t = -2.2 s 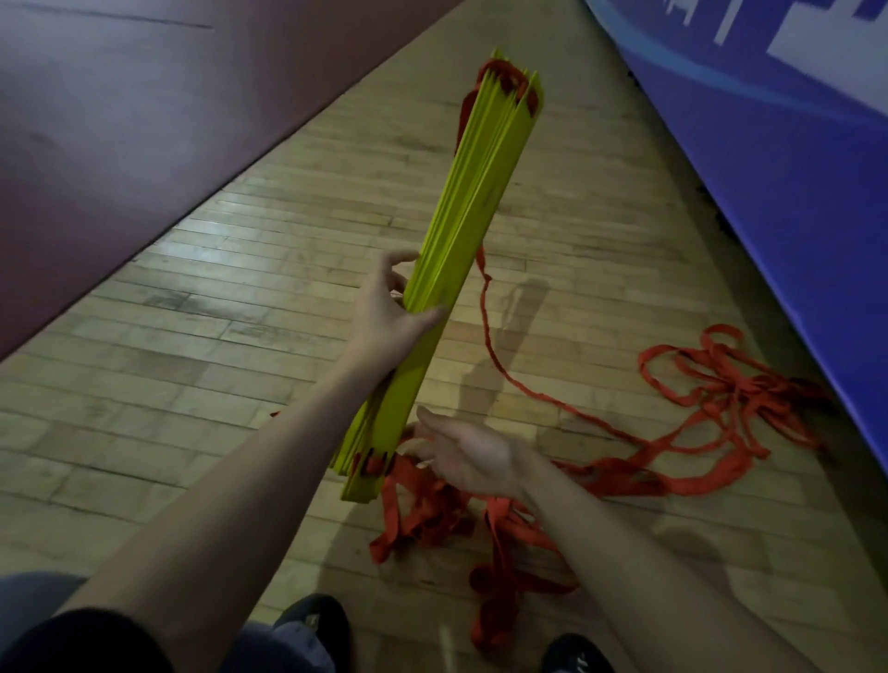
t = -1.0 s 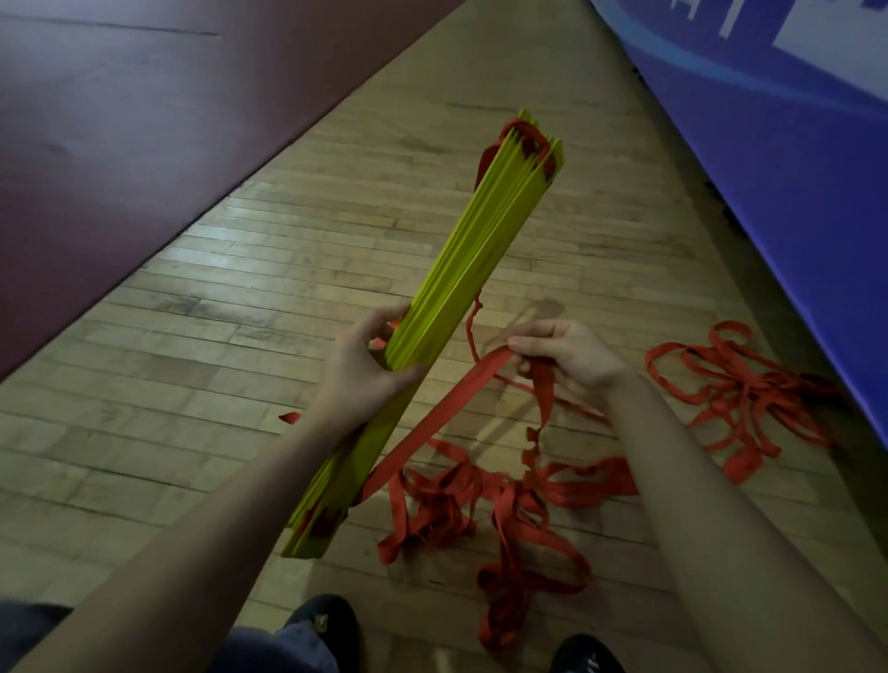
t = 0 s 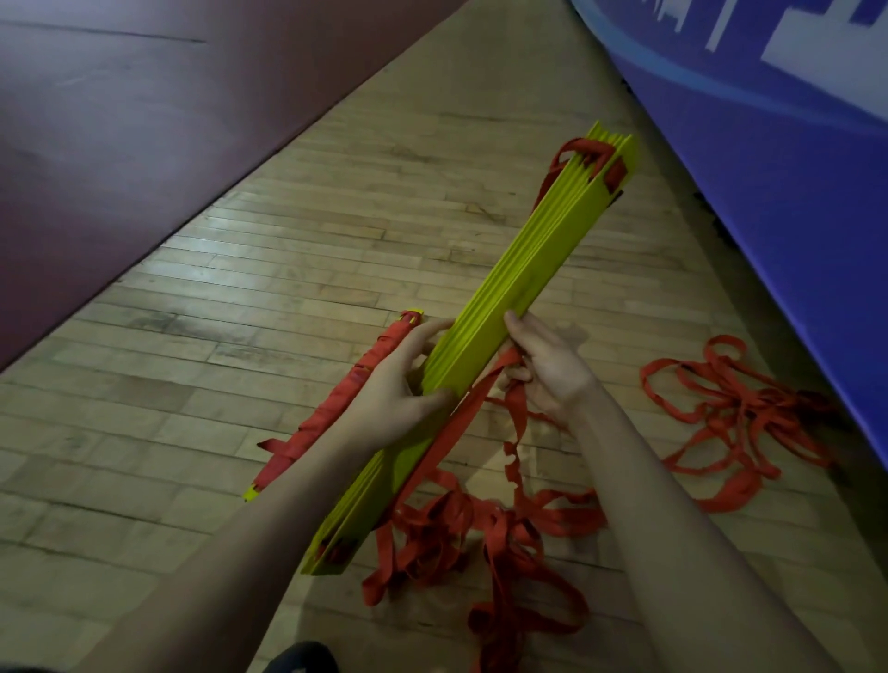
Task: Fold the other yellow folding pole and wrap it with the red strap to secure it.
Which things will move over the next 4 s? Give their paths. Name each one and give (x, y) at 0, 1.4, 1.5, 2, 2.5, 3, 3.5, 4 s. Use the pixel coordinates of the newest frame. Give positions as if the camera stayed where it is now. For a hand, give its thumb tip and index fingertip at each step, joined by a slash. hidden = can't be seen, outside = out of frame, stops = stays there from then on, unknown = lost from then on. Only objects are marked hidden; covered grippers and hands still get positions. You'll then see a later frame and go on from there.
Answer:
yellow folding pole: (469, 347) (397, 421) (392, 420) (395, 428) (392, 434) (370, 426) (361, 428) (345, 424)
long red strap: (511, 500) (478, 519) (480, 519) (473, 523) (476, 520) (463, 514) (470, 510) (469, 509)
left hand: (455, 392)/(457, 320) (418, 395)/(399, 350) (412, 392)/(395, 350) (420, 403)/(404, 360) (435, 396)/(413, 373) (392, 407)/(392, 375) (385, 401)/(376, 379) (362, 386)/(349, 362)
right hand: (501, 313)/(484, 314) (432, 415)/(416, 389) (440, 407)/(432, 384) (441, 347)/(450, 323) (453, 346)/(482, 310) (408, 358)/(420, 300) (396, 357)/(400, 326) (413, 334)/(396, 354)

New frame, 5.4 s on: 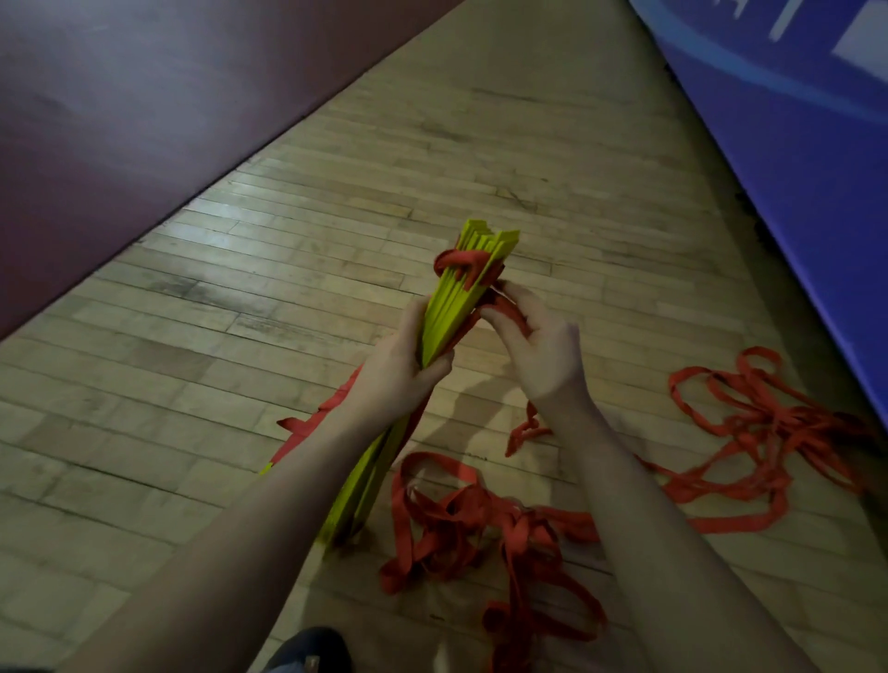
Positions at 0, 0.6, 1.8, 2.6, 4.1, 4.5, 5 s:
yellow folding pole: (419, 382) (429, 396) (453, 405) (431, 438) (441, 424) (432, 442) (419, 443)
left hand: (452, 349)/(436, 298) (478, 361)/(458, 329) (488, 375)/(461, 369) (491, 391)/(451, 373) (480, 409)/(460, 378) (476, 417)/(462, 382) (457, 410)/(453, 381)
right hand: (488, 308)/(489, 286) (505, 321)/(494, 336) (512, 357)/(508, 378) (515, 360)/(517, 362) (492, 389)/(493, 410) (489, 389)/(497, 408) (486, 393)/(484, 415)

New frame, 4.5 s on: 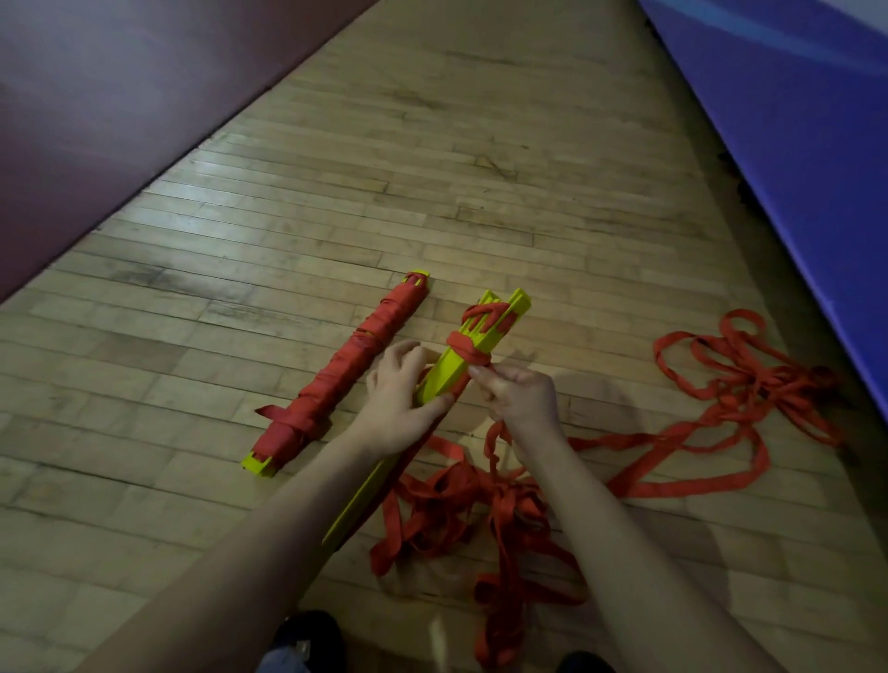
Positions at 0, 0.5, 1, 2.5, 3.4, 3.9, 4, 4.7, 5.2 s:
yellow folding pole: (411, 423) (397, 425) (401, 424) (405, 430) (408, 435) (400, 434) (399, 433) (380, 443) (395, 428)
left hand: (454, 395)/(440, 360) (435, 388)/(430, 359) (441, 393)/(424, 365) (443, 415)/(416, 377) (452, 415)/(432, 394) (436, 408)/(417, 369) (436, 401)/(407, 355) (432, 401)/(404, 376) (425, 398)/(402, 372)
right hand: (468, 365)/(476, 384) (465, 370)/(463, 393) (463, 377)/(458, 393) (455, 386)/(455, 392) (463, 378)/(460, 401) (469, 384)/(445, 413) (466, 389)/(444, 411) (464, 390)/(439, 401) (454, 407)/(437, 413)

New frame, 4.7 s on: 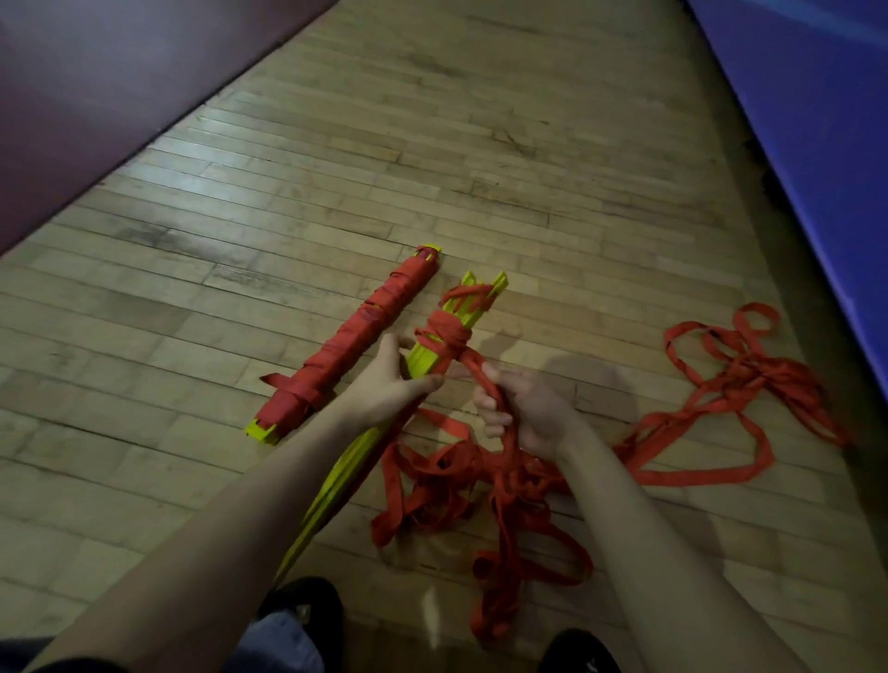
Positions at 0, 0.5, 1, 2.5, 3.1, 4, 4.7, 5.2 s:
yellow folding pole: (388, 416) (403, 402) (399, 408) (390, 420) (395, 387) (399, 308) (408, 324) (411, 338)
long red strap: (513, 472) (513, 469) (515, 471) (508, 479) (520, 481) (479, 417) (493, 428) (494, 428)
left hand: (444, 377)/(415, 350) (436, 374)/(413, 346) (444, 372)/(412, 350) (433, 393)/(414, 344) (446, 349)/(415, 326) (423, 251)/(406, 222) (433, 292)/(419, 246) (430, 305)/(432, 261)
right hand: (477, 367)/(451, 377) (465, 384)/(447, 390) (477, 358)/(447, 376) (466, 381)/(448, 376) (471, 351)/(458, 364) (438, 255)/(432, 268) (459, 278)/(443, 281) (456, 280)/(448, 289)

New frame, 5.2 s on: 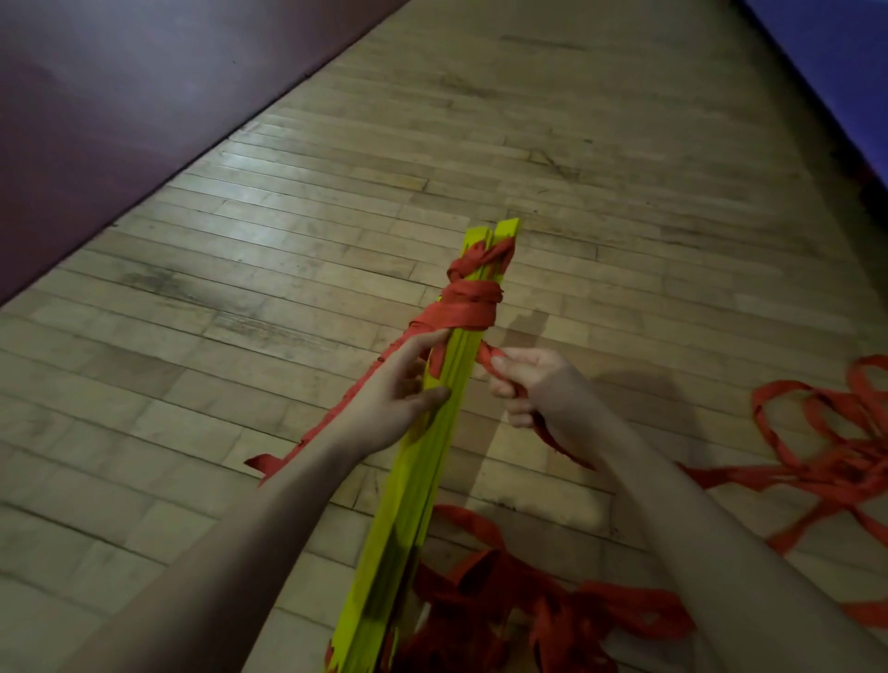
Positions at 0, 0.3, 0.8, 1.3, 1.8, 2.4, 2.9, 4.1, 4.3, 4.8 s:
yellow folding pole: (423, 437) (412, 444) (390, 429) (384, 460) (407, 479) (402, 481) (406, 461) (422, 484) (401, 480) (418, 493)
left hand: (450, 389)/(453, 331) (443, 387)/(427, 346) (441, 384)/(422, 341) (449, 406)/(428, 370) (448, 426)/(440, 394) (463, 420)/(435, 398) (463, 416)/(437, 382) (444, 476)/(429, 439) (432, 471)/(422, 439) (449, 469)/(452, 449)
right hand: (485, 357)/(474, 371) (483, 383)/(469, 385) (490, 372)/(461, 376) (471, 404)/(456, 408) (490, 422)/(475, 438) (485, 412)/(475, 433) (495, 429)/(472, 437) (479, 471)/(473, 470) (482, 467)/(474, 460) (486, 467)/(478, 464)

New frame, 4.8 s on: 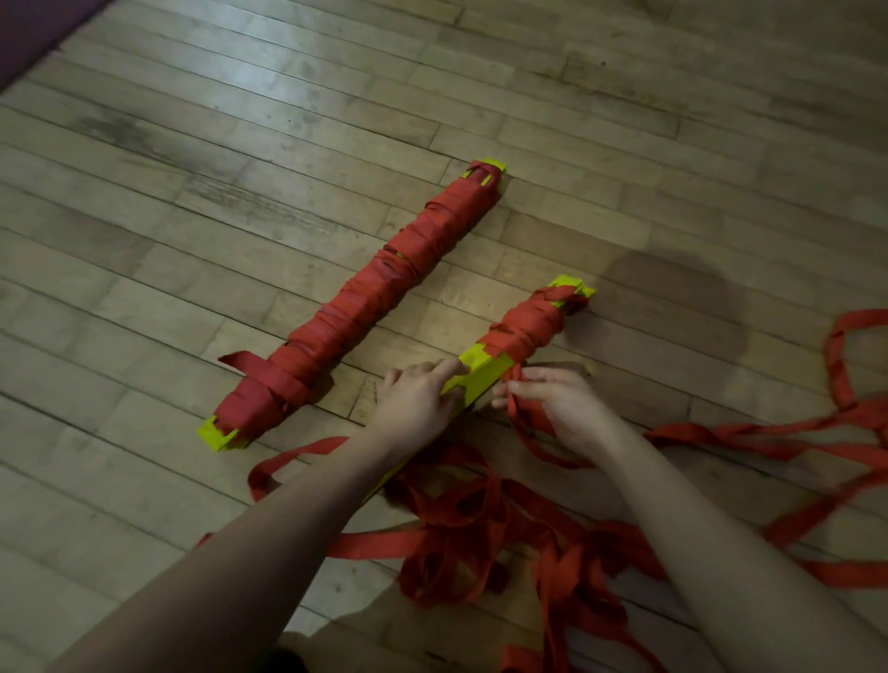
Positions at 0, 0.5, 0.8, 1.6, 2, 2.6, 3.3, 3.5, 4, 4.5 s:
yellow folding pole: (423, 409) (405, 384) (409, 420) (443, 440) (425, 391) (444, 456) (442, 444) (398, 392) (384, 401) (395, 430)
left hand: (461, 387)/(466, 364) (443, 367)/(434, 312) (460, 389)/(453, 356) (481, 403)/(476, 374) (455, 364)/(431, 297) (489, 395)/(486, 372) (487, 399)/(477, 370) (463, 376)/(464, 340) (455, 382)/(439, 324) (462, 423)/(463, 378)
right hand: (506, 389)/(497, 384) (507, 388)/(491, 392) (505, 381)/(489, 380) (524, 405)/(505, 408) (508, 389)/(493, 388) (523, 396)/(510, 402) (537, 399)/(526, 416) (514, 387)/(500, 406) (511, 401)/(498, 404) (514, 418)/(504, 419)

